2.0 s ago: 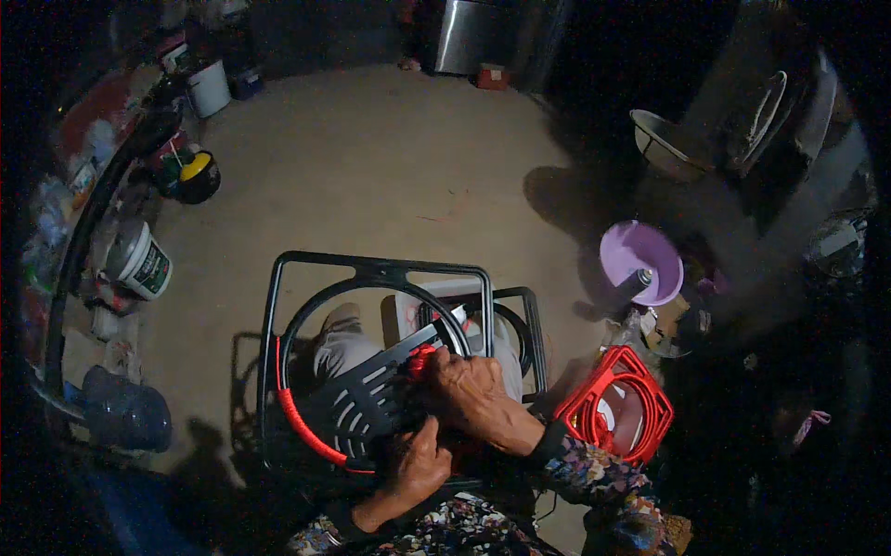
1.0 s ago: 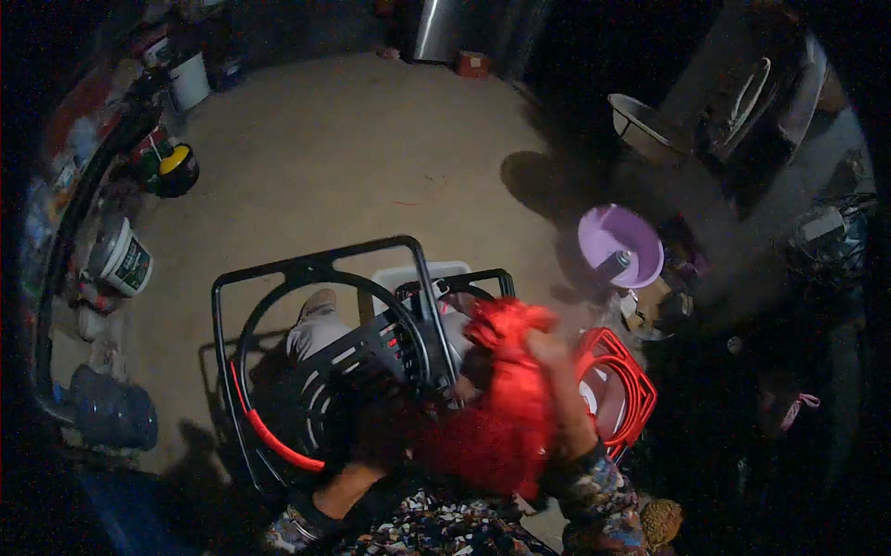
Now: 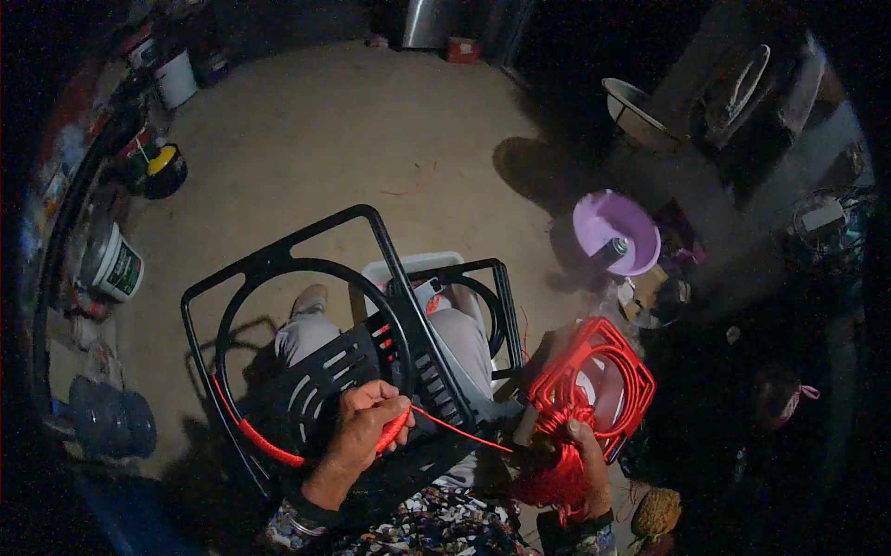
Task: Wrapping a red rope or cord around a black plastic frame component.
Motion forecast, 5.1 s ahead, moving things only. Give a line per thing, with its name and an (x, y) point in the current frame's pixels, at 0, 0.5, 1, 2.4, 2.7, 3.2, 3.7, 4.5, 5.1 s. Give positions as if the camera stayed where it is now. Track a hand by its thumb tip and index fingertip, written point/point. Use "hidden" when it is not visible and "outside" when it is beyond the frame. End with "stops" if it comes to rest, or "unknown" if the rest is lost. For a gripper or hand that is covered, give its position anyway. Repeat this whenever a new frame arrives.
black plastic frame with rings and slotted panel: (340, 361) (332, 357) (322, 359) (354, 354) (347, 354) (345, 355) (351, 353) (346, 353) (334, 351)
bundle of red cord: (555, 461) (430, 404) (463, 420) (461, 448) (455, 441) (362, 373) (524, 380) (565, 438) (468, 443)
left hand: (402, 395)/(404, 403) (398, 404)/(402, 418) (404, 399)/(398, 401) (417, 441)/(410, 439) (428, 446)/(419, 449) (428, 445)/(413, 445) (428, 410)/(424, 403) (420, 388)/(429, 402) (422, 399)/(414, 417)
right hand: (571, 430)/(557, 424) (431, 423)/(453, 381) (485, 445)/(491, 409) (434, 377)/(429, 365) (418, 359)/(416, 341) (374, 389)/(368, 354) (540, 360)/(531, 342) (580, 421)/(575, 406) (469, 466)/(475, 438)

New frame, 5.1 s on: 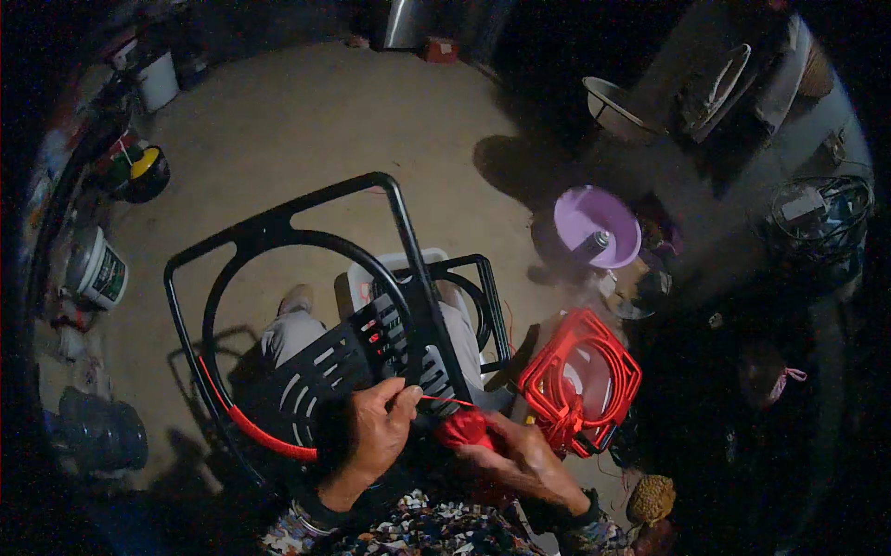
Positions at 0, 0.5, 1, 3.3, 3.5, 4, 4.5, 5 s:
bundle of red cord: (466, 432) (426, 401) (418, 377) (509, 353) (626, 409) (523, 425) (455, 406) (422, 394)
left hand: (418, 392)/(410, 411) (406, 385)/(400, 385) (409, 387)/(409, 367) (404, 408)/(395, 403) (410, 396)/(398, 383) (406, 379)/(409, 390) (412, 387)/(405, 394) (404, 384)/(394, 388)
right hand: (469, 454)/(472, 427) (440, 427)/(438, 396) (428, 408)/(433, 374) (501, 292)/(467, 294) (651, 368)/(624, 364) (523, 417)/(518, 397) (471, 429)/(478, 402) (454, 413)/(448, 392)

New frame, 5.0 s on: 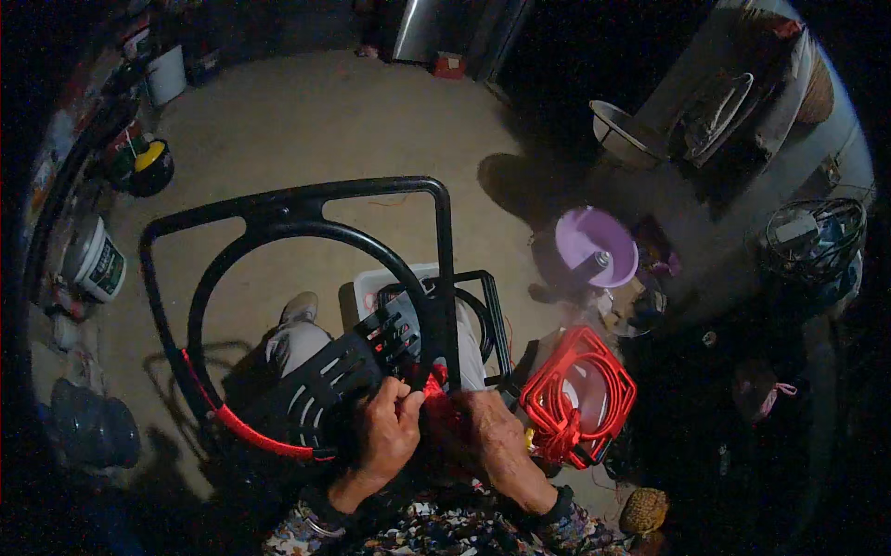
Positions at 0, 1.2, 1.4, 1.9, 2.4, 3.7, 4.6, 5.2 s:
bundle of red cord: (437, 403) (418, 411) (407, 417) (387, 397) (546, 409) (433, 411) (408, 382) (429, 439)
left hand: (420, 392)/(411, 397) (420, 418)/(411, 419) (411, 420)/(403, 424) (399, 428)/(387, 433) (390, 395)/(389, 399) (409, 387)/(407, 394) (399, 405)/(400, 404) (408, 421)/(400, 422)
right hand: (467, 421)/(463, 401) (436, 352)/(425, 339) (438, 344)/(442, 326) (383, 376)/(387, 355) (560, 378)/(523, 361) (463, 433)/(453, 400) (430, 409)/(428, 381) (456, 351)/(455, 354)

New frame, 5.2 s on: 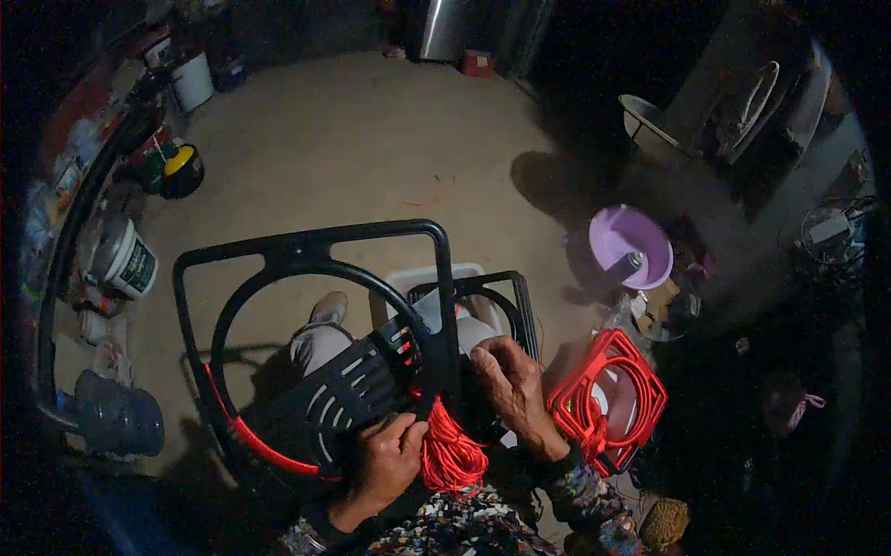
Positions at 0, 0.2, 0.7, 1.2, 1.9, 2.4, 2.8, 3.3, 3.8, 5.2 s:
black plastic frame with rings and slotted panel: (343, 361) (360, 358) (364, 363) (353, 364) (352, 360) (351, 359) (346, 360) (360, 356) (365, 360) (391, 365)
bundle of red cord: (445, 445) (452, 464) (458, 465) (447, 436) (376, 382) (405, 399) (365, 429) (553, 452) (587, 450) (581, 454)
left hand: (425, 425)/(418, 426) (416, 448)/(407, 450) (422, 453)/(413, 458) (418, 436)/(409, 444) (409, 433)/(401, 436) (415, 434)/(420, 418) (416, 424)/(414, 416) (424, 400)/(428, 411) (424, 396)/(435, 406) (424, 406)/(430, 422)
right hand: (477, 357)/(477, 359) (437, 392)/(445, 385) (428, 390)/(427, 381) (402, 368)/(399, 348) (391, 397)/(392, 366) (430, 405)/(416, 377) (402, 423)/(386, 401) (557, 473)/(557, 440) (579, 457)/(584, 439) (623, 434)/(606, 426)

